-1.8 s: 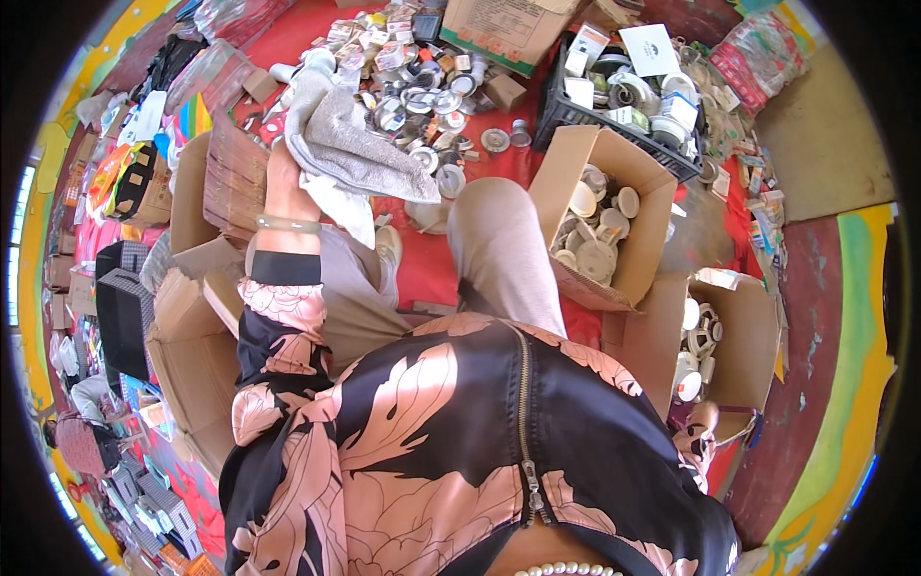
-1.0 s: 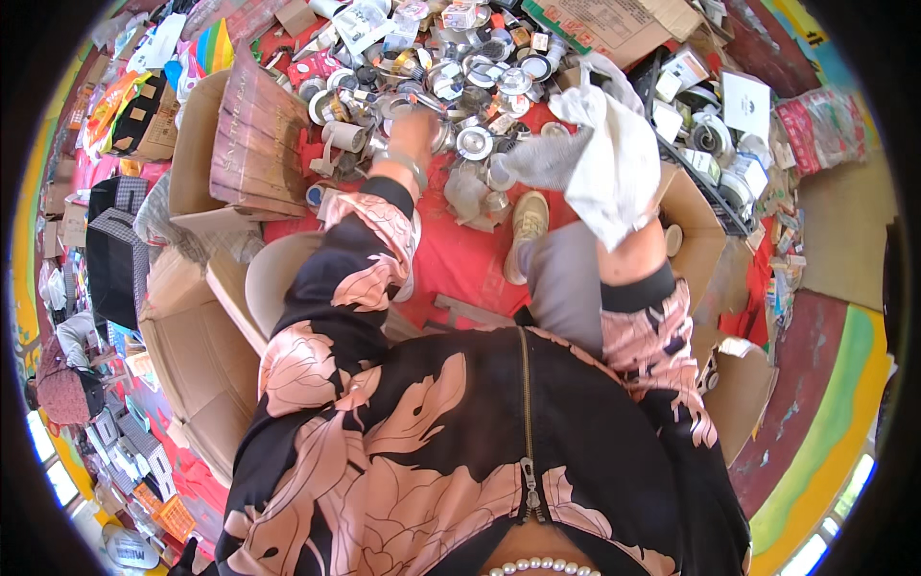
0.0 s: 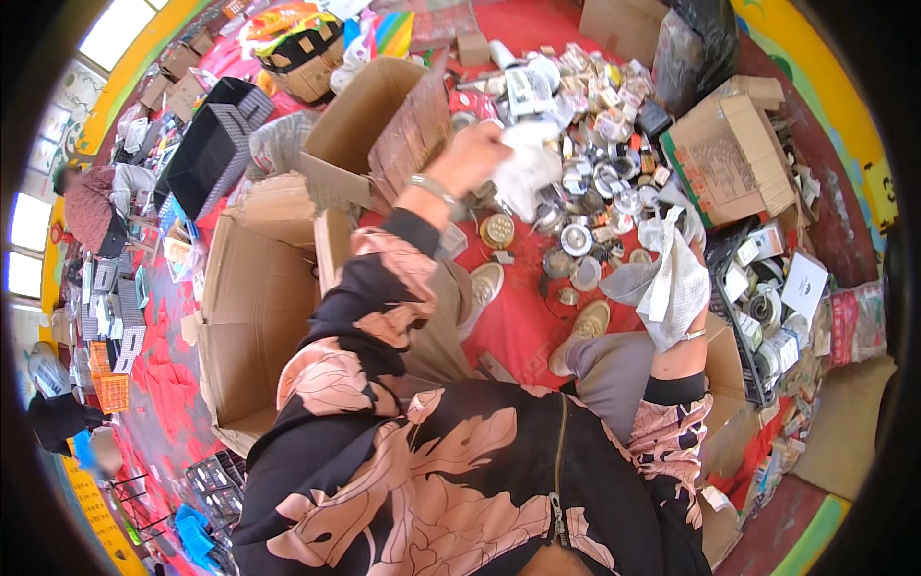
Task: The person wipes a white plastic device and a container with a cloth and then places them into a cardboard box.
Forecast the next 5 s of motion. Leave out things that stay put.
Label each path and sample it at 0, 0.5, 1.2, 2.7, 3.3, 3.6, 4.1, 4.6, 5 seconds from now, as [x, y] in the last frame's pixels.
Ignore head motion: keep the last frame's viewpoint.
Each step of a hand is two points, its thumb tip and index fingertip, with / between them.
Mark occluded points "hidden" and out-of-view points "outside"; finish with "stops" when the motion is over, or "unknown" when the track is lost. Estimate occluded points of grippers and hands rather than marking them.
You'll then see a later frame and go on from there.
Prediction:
grey cleaning cloth: [655, 274] [635, 271] [688, 221] [674, 233] [703, 209] [672, 154] [664, 182] [660, 209] [770, 220]
white plastic track spotlight: [471, 180] [471, 180] [475, 173] [457, 182] [638, 153] [647, 155] [647, 156] [640, 174] [646, 151]
white foam wrapping sheet: [527, 166] [391, 143] stops
crumpled white wrapping scrap: [673, 295] [651, 294] [698, 259] [679, 293] [580, 291] stops
left hand: [510, 151]/[501, 153] [366, 132]/[357, 131] [480, 167]/[473, 172] [468, 188]/[462, 191] [628, 181]/[624, 151] [653, 205]/[647, 157] [632, 161]/[643, 147] [620, 222]/[635, 167] [616, 203]/[617, 127]
right hand: [691, 250]/[672, 229] [670, 244]/[651, 233] [718, 215]/[700, 204] [688, 270]/[695, 253] [734, 236]/[715, 205] [660, 185]/[702, 165] [685, 155]/[688, 131] [693, 163]/[682, 154] [793, 204]/[789, 167]

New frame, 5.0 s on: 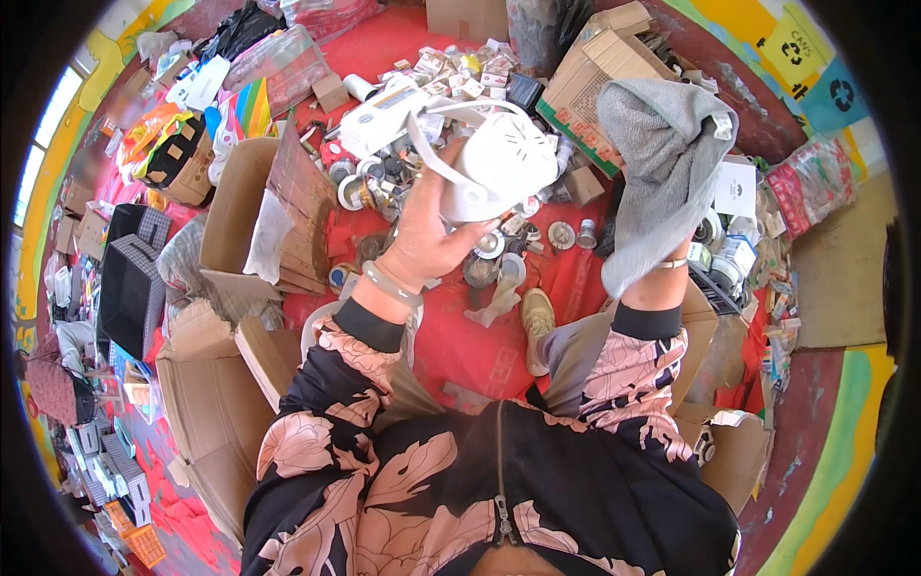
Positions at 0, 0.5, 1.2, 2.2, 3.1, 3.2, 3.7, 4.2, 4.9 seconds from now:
grey cleaning cloth: [662, 166] [538, 190] [588, 175] [473, 213] [461, 179] [457, 182] [536, 194] [442, 196] [509, 211]
white plastic track spotlight: [489, 161] [491, 173] [470, 159] [488, 149] [518, 144] [516, 141] [414, 131] [433, 137] [457, 193]
left hand: [488, 218]/[459, 141] [490, 218]/[456, 140] [491, 194]/[441, 139] [466, 185]/[473, 151] [433, 167]/[461, 152] [425, 169]/[455, 152] [354, 144]/[398, 105] [400, 157]/[447, 144] [444, 173]/[469, 164]
right hand: [683, 139]/[666, 97] [562, 162]/[552, 141] [585, 173]/[576, 152] [494, 186]/[508, 151] [471, 203]/[493, 140] [469, 214]/[478, 148] [536, 180]/[553, 137] [463, 226]/[454, 177] [527, 214]/[525, 172]

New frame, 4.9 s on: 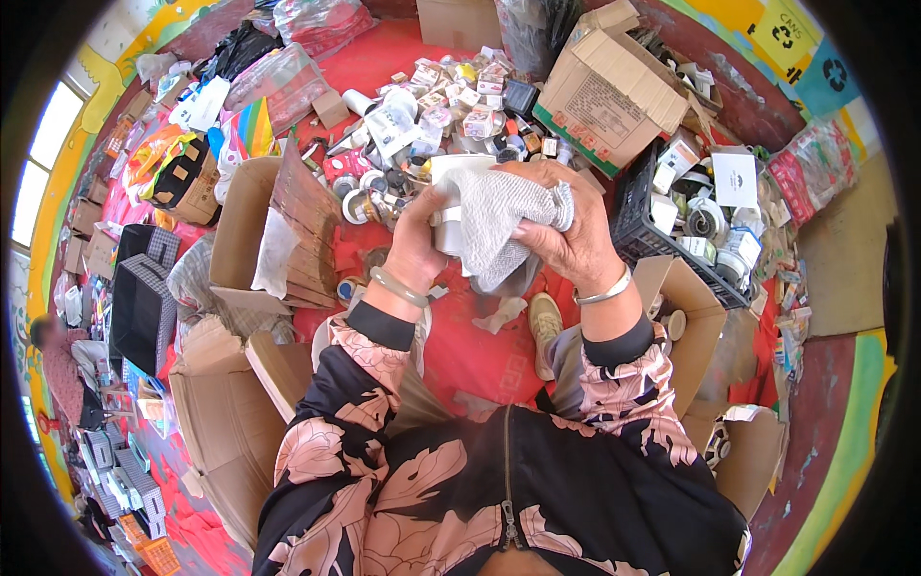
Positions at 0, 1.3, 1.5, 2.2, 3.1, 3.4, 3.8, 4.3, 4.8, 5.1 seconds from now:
grey cleaning cloth: [501, 216] [489, 187] [556, 193] [520, 188] [591, 180] [467, 184] [455, 187] [494, 254] [450, 134] [456, 138]
white plastic track spotlight: [455, 202] [471, 247] [477, 250] [497, 244] [441, 172] [445, 158] [430, 158] [390, 158] [410, 190] [426, 202]
left hand: [441, 183]/[466, 173] [457, 217]/[471, 202] [459, 200]/[498, 201] [472, 200]/[497, 201] [407, 166]/[434, 155] [419, 169]/[461, 156] [404, 169]/[443, 155] [347, 156]/[387, 127] [387, 169]/[427, 141] [393, 180]/[429, 163]
right hand: [519, 218]/[515, 177] [504, 191]/[507, 165] [572, 164]/[557, 160] [531, 169]/[523, 178] [628, 143]/[617, 135] [455, 206]/[473, 182] [450, 218]/[463, 198] [512, 205]/[517, 203] [501, 181]/[480, 151] [504, 178]/[478, 153]

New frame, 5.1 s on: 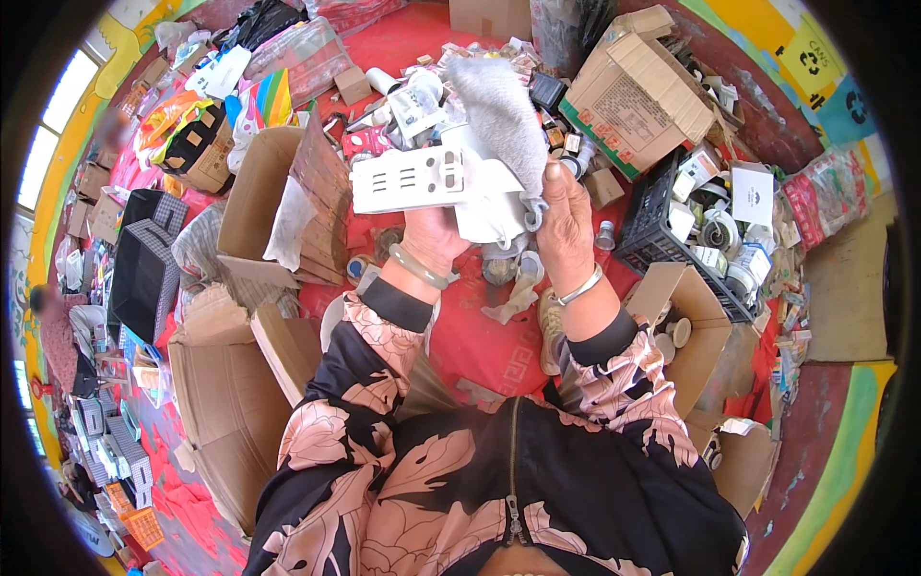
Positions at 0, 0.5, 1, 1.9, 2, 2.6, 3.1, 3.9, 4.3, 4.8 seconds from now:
grey cleaning cloth: [501, 122] [560, 139] [534, 141] [520, 165] [525, 165] [501, 185] [541, 220] [507, 238] [569, 152] [459, 164]
white plastic track spotlight: [460, 184] [479, 192] [488, 225] [451, 156] [449, 156] [445, 159] [456, 157] [434, 141] [432, 139] [433, 117]
left hand: [429, 159]/[467, 145] [458, 168]/[497, 153] [466, 184]/[500, 171] [426, 148]/[452, 132] [424, 146]/[452, 130] [425, 152]/[447, 136] [427, 150]/[452, 134] [404, 138]/[429, 120] [410, 139]/[423, 123] [418, 147]/[445, 134]
right hand: [546, 168]/[520, 140] [567, 163]/[532, 150] [552, 179]/[530, 150] [535, 179]/[525, 175] [545, 176]/[534, 168] [520, 196]/[502, 177] [552, 155]/[522, 132] [515, 186]/[506, 173] [637, 139]/[624, 120] [488, 218]/[462, 190]

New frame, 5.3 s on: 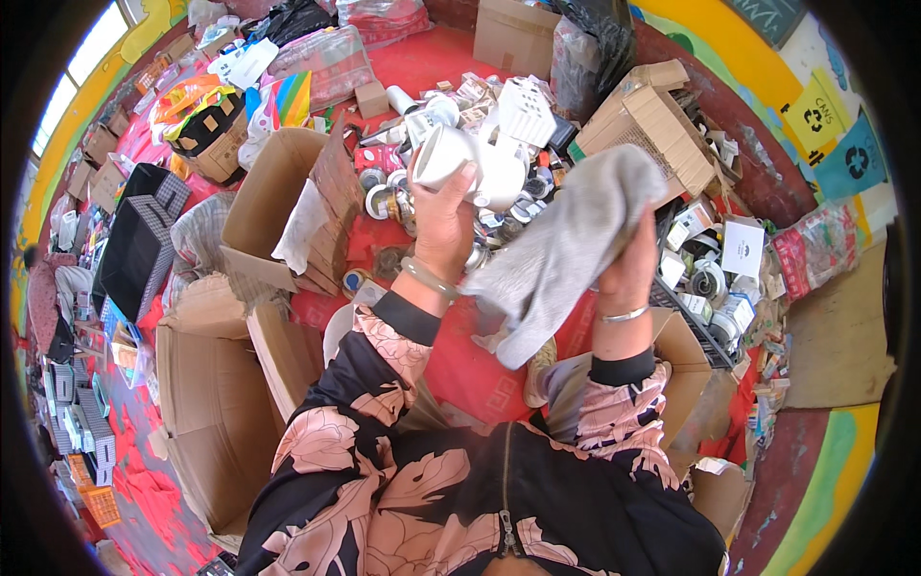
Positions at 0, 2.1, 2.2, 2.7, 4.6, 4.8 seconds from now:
grey cleaning cloth: [568, 245] [535, 352] [544, 358] [604, 407] [483, 368] [483, 370]
white plastic track spotlight: [475, 161] [551, 227] [573, 241] [725, 401] [599, 407] [594, 409]
left hand: [464, 166]/[452, 141] [533, 250]/[550, 240] [554, 264]/[565, 249] [657, 374]/[647, 366] [494, 328]/[490, 327] [495, 330]/[492, 328]
right hand: [635, 197]/[605, 177] [580, 336]/[577, 310] [610, 354]/[615, 322] [721, 417]/[716, 401] [614, 408]/[608, 414] [614, 411]/[608, 418]

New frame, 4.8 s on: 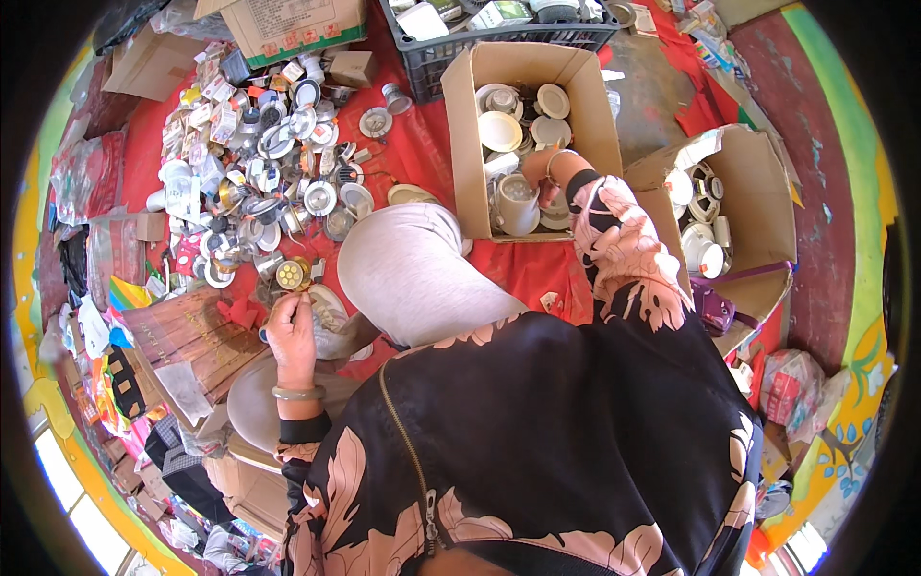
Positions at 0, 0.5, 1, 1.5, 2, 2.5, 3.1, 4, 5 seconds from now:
white plastic track spotlight: [517, 202] [515, 203] [509, 188] [509, 193] [547, 132] [516, 144] [530, 136] [521, 142] [530, 123]
right hand: [537, 184]/[539, 195] [533, 193]/[538, 199] [507, 153]/[517, 162] [505, 217]/[514, 176] [548, 132]/[563, 102] [506, 138]/[528, 122] [536, 133]/[543, 121] [516, 138]/[532, 122] [543, 140]/[531, 113]

